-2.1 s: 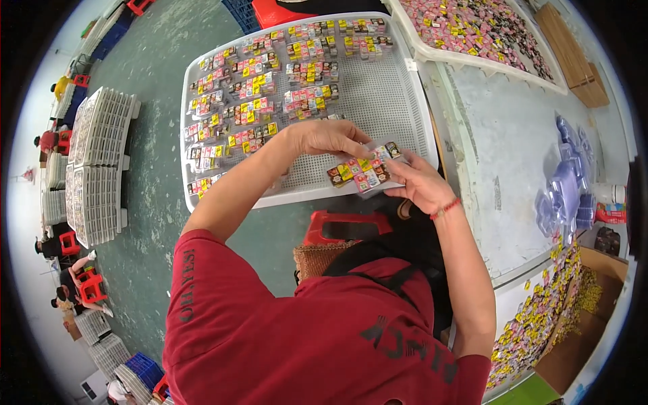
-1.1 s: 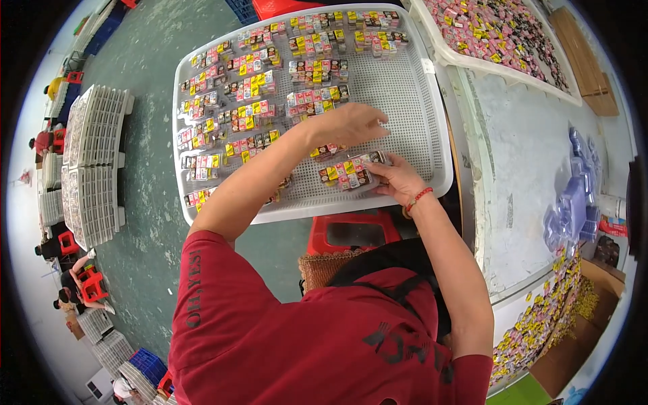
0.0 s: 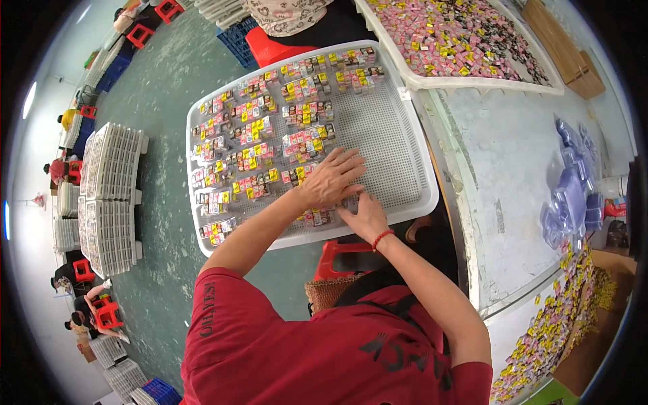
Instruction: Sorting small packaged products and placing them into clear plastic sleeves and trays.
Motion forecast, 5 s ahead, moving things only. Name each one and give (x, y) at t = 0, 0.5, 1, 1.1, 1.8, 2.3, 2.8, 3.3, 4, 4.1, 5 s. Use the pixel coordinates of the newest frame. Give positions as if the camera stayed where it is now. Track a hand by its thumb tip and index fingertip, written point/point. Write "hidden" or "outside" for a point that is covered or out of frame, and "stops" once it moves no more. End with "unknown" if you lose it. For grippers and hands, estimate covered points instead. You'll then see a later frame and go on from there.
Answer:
clear tray filled with packets: (316, 216) (329, 224) hidden hidden hidden hidden hidden hidden hidden hidden hidden
clear T-shaped plastic tray: hidden hidden (550, 223) (548, 227) (559, 234) (499, 339) (507, 343) stops
small yellow packet: hidden hidden hidden hidden (517, 338) (517, 338) (521, 318) (521, 318) (522, 323) stops
small silver packet: hidden hidden hidden hidden (527, 316) (527, 316) (526, 313) (524, 310) (521, 314) (521, 315) (511, 313)
small pink packet: hidden hidden hidden hidden hidden (521, 348) (521, 327) (520, 328) (521, 326) (521, 326) (516, 321)
left hand: (359, 189)/(364, 169) (396, 189)/(405, 157) (542, 241)/(548, 231) (540, 242)/(544, 232) (555, 237)/(555, 235) (482, 343)/(487, 342) (514, 314)/(527, 315) (518, 315)/(528, 308) (513, 319)/(525, 312) (514, 320)/(528, 314) (531, 307)/(537, 312)
right hand: (337, 210)/(357, 194) (386, 262)/(398, 238) (439, 321)/(454, 302) (442, 322)/(456, 304) (455, 324)/(467, 309) (512, 351)/(519, 350) (513, 335)/(523, 334) (513, 337)/(524, 336) (511, 336)/(521, 335) (513, 334)/(520, 334) (530, 322)/(534, 316)

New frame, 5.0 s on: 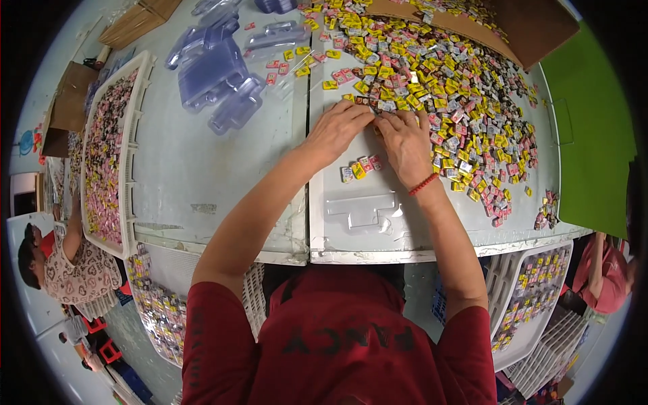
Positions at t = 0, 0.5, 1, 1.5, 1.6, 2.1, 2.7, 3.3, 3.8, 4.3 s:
small yellow packet: (357, 170) (357, 170) (357, 170) (362, 170) (362, 169) (364, 164) (364, 160) (362, 162) (371, 165) (371, 166)
small silver packet: (346, 174) (346, 174) (358, 181) (357, 181) (356, 180) (354, 167) (354, 161) (352, 162) (361, 164) (362, 166)
small pink packet: (366, 164) (366, 164) (368, 162) (370, 163) (369, 162) (371, 159) (374, 157) (371, 158) (373, 156) (376, 153)
small pink packet: (376, 162) (376, 162) (379, 160) (381, 160) (380, 158) (382, 157) (383, 159) (382, 162) (388, 160) (394, 159)
small yellow packet: hidden (334, 167) (347, 169) (351, 169) (351, 169) (348, 162) (343, 166) (345, 165) hidden hidden
left hand: (359, 128)/(370, 117) (335, 173)/(333, 161) (341, 181)/(344, 161) (347, 191)/(354, 157) (351, 193)/(357, 159) (351, 179)/(352, 154) (348, 181)/(342, 161) (350, 174)/(351, 149) (362, 175)/(367, 150) (371, 178)/(371, 147)
right hand: (385, 129)/(379, 120) (404, 146)/(403, 131) (384, 167)/(383, 152) (387, 168)/(386, 152) (387, 167)/(385, 151) (387, 166)/(387, 151) (388, 170)/(388, 152) (385, 170)/(383, 144) (382, 161)/(375, 141) (395, 165)/(396, 147)

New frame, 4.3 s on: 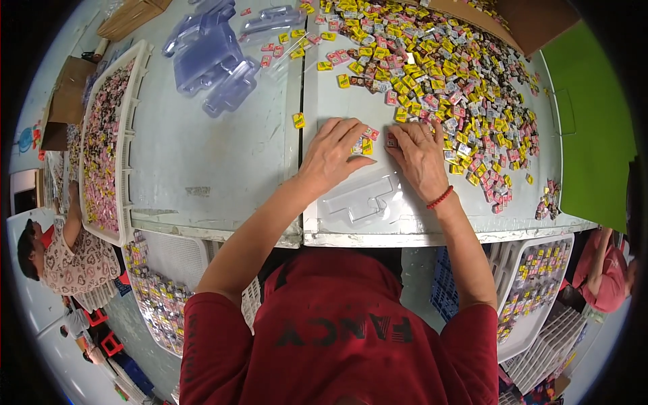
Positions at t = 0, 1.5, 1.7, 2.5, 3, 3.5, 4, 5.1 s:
clear T-shaped plastic tray: (359, 199) (359, 199) (359, 199) (359, 199) (359, 199) (363, 198) (355, 200) (359, 186)
small yellow packet: (367, 147) (365, 146) (365, 146) (358, 185) (352, 199) (354, 200) hidden (342, 186)
small silver packet: (357, 147) (354, 147) (355, 144) (348, 187) (344, 202) hidden hidden (330, 184)
small pink packet: (372, 134) (377, 144) (376, 145) (368, 179) (361, 193) (361, 192) hidden (352, 182)
small pink packet: (391, 140) (389, 145) (387, 147) (377, 179) (370, 193) hidden hidden (365, 181)
small yellow packet: hidden hidden (346, 144) hidden hidden hidden hidden (348, 184)
left hand: (367, 159)/(367, 127) (358, 164)/(362, 131) (340, 166)/(343, 136) (343, 198)/(347, 179) (341, 210)/(340, 198) (353, 213)/(355, 185) (356, 216)/(362, 171) (340, 112)/(347, 102)
right hand: (392, 146)/(393, 128) (391, 153)/(391, 136) (391, 155)/(387, 134) (383, 186)/(378, 168) (373, 201)/(371, 193) (366, 213)/(370, 188) (342, 222)/(365, 180) (388, 109)/(390, 97)

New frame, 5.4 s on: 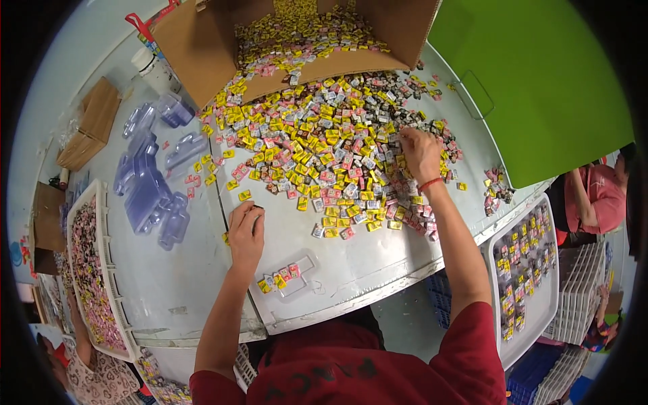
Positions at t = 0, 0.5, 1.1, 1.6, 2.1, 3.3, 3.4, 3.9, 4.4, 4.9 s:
small dark brown packet: (257, 207) (259, 212) (263, 213) (285, 256) hidden hidden (298, 274) stops
small black packet: hidden (384, 118) (348, 175) (309, 248) (306, 264) (307, 271) stops
short row of silver, yellow and pink packets: hidden hidden hidden hidden hidden (333, 228) (334, 228) (336, 240) stops
left hand: (260, 218)/(259, 211) (259, 219)/(256, 213) (262, 216)/(258, 212) (289, 260)/(282, 252) (309, 270)/(306, 262) (318, 239)/(319, 225) (319, 238)/(322, 224) (321, 245)/(324, 234) (331, 245)/(337, 232) (325, 249)/(334, 234)
right hand: (401, 137)/(402, 132) (383, 120)/(385, 116) (358, 166)/(348, 159) (316, 236)/(315, 231) (313, 254)/(313, 248) (350, 236)/(351, 224) (352, 235)/(352, 225) (361, 237)/(359, 226) (352, 252)/(349, 242) (352, 251)/(349, 240)

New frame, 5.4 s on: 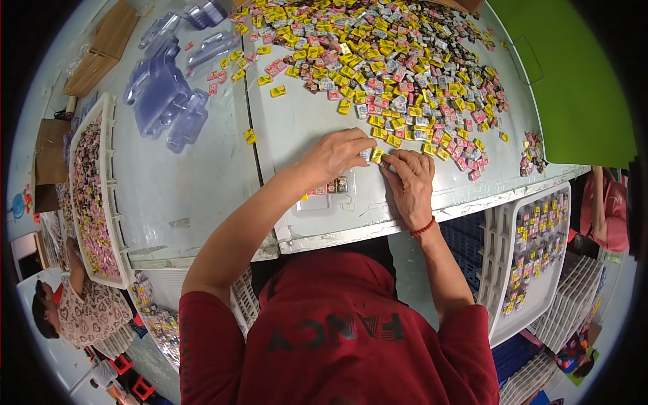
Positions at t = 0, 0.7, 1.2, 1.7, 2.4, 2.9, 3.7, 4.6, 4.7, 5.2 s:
short row of silver, yellow and pink packets: (377, 156) (363, 149) (318, 199) (318, 193) (317, 196) (318, 199) (319, 200) hidden hidden hidden
left hand: (362, 166)/(372, 147) (359, 157)/(362, 144) (315, 210)/(315, 202) (312, 203)/(312, 197) (309, 208)/(310, 199) (307, 201)/(306, 195) (304, 193)/(304, 183) (303, 186)/(300, 175) (303, 186)/(300, 178) (290, 173)/(289, 170)
right hand: (388, 170)/(388, 157) (380, 168)/(382, 155) (334, 205)/(328, 192) (333, 201)/(329, 192) (334, 203)/(329, 192) (335, 203)/(328, 193) (334, 203)/(329, 194) (317, 215)/(310, 198) stops

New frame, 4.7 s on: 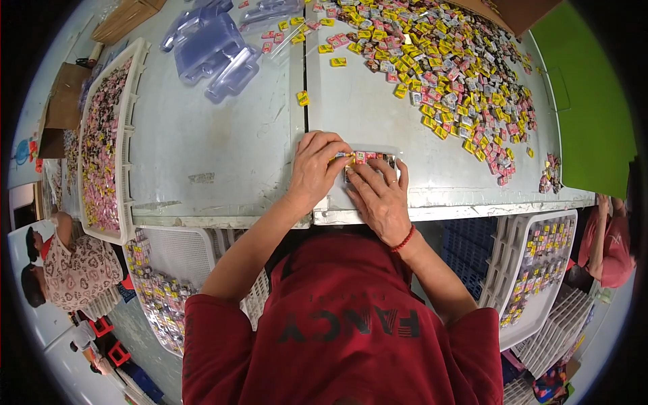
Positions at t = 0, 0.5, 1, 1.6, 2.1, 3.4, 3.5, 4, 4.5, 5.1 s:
small yellow packet: (350, 159) (343, 143) (362, 164) (365, 171) (373, 152) (380, 157) (379, 158) (354, 162) (353, 157) (349, 156)
left hand: (347, 159)/(346, 151) (338, 144)/(337, 140) (349, 155)/(347, 151) (343, 163)/(347, 154) (363, 145)/(367, 136) (336, 172)/(342, 158) (336, 171)/(342, 157) (331, 172)/(339, 162) (337, 171)/(341, 163) (336, 171)/(337, 157)
right hand: (354, 191)/(352, 173) (352, 193)/(350, 174) (363, 178)/(365, 159) (369, 180)/(362, 166) (374, 162)/(368, 149) (386, 166)/(385, 151) (385, 167)/(384, 152) (362, 168)/(364, 157) (356, 167)/(357, 159) (353, 168)/(354, 158)

